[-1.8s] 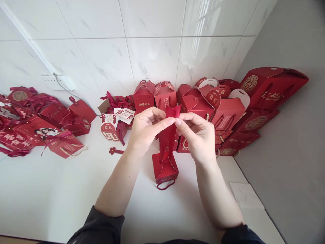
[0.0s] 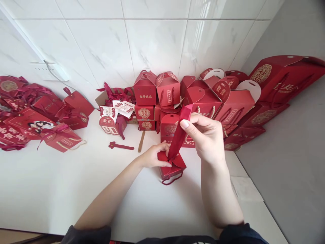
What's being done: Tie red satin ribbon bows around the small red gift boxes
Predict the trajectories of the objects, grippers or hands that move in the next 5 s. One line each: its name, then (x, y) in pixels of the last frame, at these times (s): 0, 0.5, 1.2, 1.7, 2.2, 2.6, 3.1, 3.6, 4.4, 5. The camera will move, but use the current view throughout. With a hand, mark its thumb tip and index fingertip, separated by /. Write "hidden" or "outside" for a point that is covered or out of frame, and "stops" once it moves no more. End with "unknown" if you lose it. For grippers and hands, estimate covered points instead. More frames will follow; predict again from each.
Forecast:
red satin ribbon: (179, 134) (181, 133) (183, 134) (183, 136) (187, 131) (187, 129) (196, 129) (190, 131) (164, 137) (169, 151)
left hand: (173, 168)/(176, 154) (173, 168)/(175, 160) (174, 164)/(174, 162) (172, 169)/(173, 159) (172, 168)/(173, 163) (176, 158)/(176, 157) (175, 160)/(168, 166) (170, 158)/(169, 160) (175, 164)/(177, 164) (176, 164)/(176, 166)
right hand: (182, 122)/(182, 129) (184, 122)/(185, 131) (187, 121)/(190, 131) (189, 123)/(191, 133) (192, 118)/(195, 127) (191, 116)/(193, 125) (206, 116)/(210, 131) (197, 121)/(201, 136) (171, 134)/(166, 124) (175, 152)/(174, 154)

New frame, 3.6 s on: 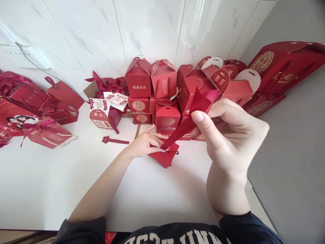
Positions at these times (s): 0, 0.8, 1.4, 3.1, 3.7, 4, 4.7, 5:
small red gift box: (165, 155) (169, 163) (168, 164) (171, 156) (168, 163) stops
red satin ribbon: (186, 124) (159, 131) (164, 145) (165, 145) (164, 150) (170, 151) (173, 157) (172, 162)
left hand: (165, 152)/(165, 154) (170, 158)/(172, 157) (171, 158)/(171, 160) (172, 157)/(166, 160) (172, 158)/(169, 160) (172, 159)/(172, 160) (169, 159)/(171, 160) (169, 158)/(170, 160)
right hand: (194, 113)/(198, 130) (166, 127)/(161, 117) (170, 146)/(169, 148) (150, 167)/(154, 171) (167, 150)/(168, 147) (173, 156)/(174, 154) (182, 185)/(182, 183) (180, 169)/(178, 158)

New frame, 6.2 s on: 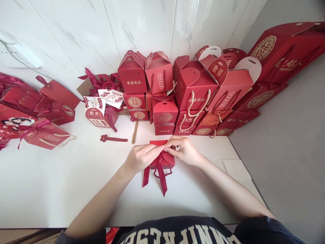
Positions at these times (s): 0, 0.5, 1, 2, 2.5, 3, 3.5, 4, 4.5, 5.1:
red satin ribbon: (161, 157) (162, 156) (163, 156) (165, 154) (165, 156) (167, 153) (166, 152) (166, 151) (164, 151) (162, 153)
left hand: (160, 150)/(163, 149) (159, 152)/(164, 150) (159, 153)/(164, 150) (160, 155)/(164, 153) (160, 154)/(165, 153) (160, 153)/(165, 153) (159, 153)/(163, 152) (159, 153)/(164, 153) (157, 153)/(166, 147) (150, 153)/(155, 154)
right hand: (166, 149)/(164, 150) (169, 149)/(165, 150) (171, 146)/(169, 147) (173, 154)/(174, 150) (173, 158)/(175, 158) (190, 135)/(188, 143) (170, 150)/(168, 151) (173, 153)/(169, 147) (167, 149)/(165, 148) (168, 149)/(166, 147)

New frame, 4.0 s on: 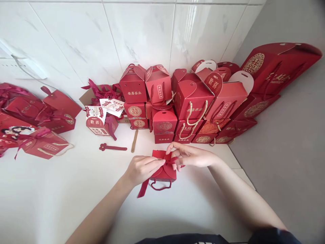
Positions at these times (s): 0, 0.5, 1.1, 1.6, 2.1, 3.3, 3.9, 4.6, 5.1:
red satin ribbon: (167, 161) (164, 161) (163, 162) (164, 162) (162, 162) (170, 167) (168, 167) (164, 165) (165, 165)
left hand: (160, 163)/(164, 163) (158, 162)/(167, 157) (150, 163)/(155, 163) (156, 164)/(148, 175) (150, 162)/(144, 172) (163, 164)/(153, 171) (162, 165)/(151, 172) (147, 171)/(148, 177) (144, 167)/(148, 170)
right hand: (174, 163)/(169, 157) (167, 159)/(166, 158) (169, 159)/(167, 157) (173, 156)/(172, 155) (175, 156)/(177, 156) (175, 167)/(179, 172) (176, 166)/(183, 170) (175, 160)/(182, 168) (172, 162)/(180, 168)

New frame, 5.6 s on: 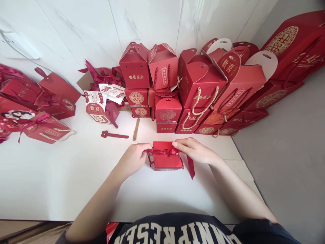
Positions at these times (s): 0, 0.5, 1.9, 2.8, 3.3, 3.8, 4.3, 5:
left hand: (143, 153)/(150, 157) (141, 156)/(150, 161) (156, 168)/(155, 170) (164, 155)/(163, 157) (166, 151)/(166, 152) (157, 148)/(151, 158) (153, 164)/(153, 169) (166, 154)/(166, 156)
right hand: (173, 143)/(176, 155) (173, 148)/(178, 154) (172, 147)/(180, 152) (173, 147)/(182, 151) (177, 152)/(177, 157) (173, 150)/(178, 154) (174, 147)/(182, 152) (173, 149)/(179, 155)

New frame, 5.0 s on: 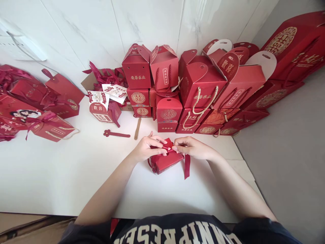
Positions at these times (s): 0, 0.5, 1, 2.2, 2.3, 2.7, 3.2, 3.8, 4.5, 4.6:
left hand: (167, 152)/(166, 154) (164, 155)/(164, 153) (165, 155)/(166, 152) (165, 152)/(161, 151) (163, 149)/(159, 150) (163, 148)/(157, 150) (151, 145)/(146, 149) (162, 156)/(152, 163) (153, 160)/(154, 161) (158, 161)/(159, 162)
right hand: (173, 147)/(179, 153) (176, 156)/(173, 157) (166, 153)/(160, 153) (167, 147)/(169, 150) (168, 146)/(171, 150) (164, 152)/(167, 149) (185, 148)/(184, 148) (176, 150)/(175, 149) (172, 146)/(172, 146) (172, 147)/(172, 147)

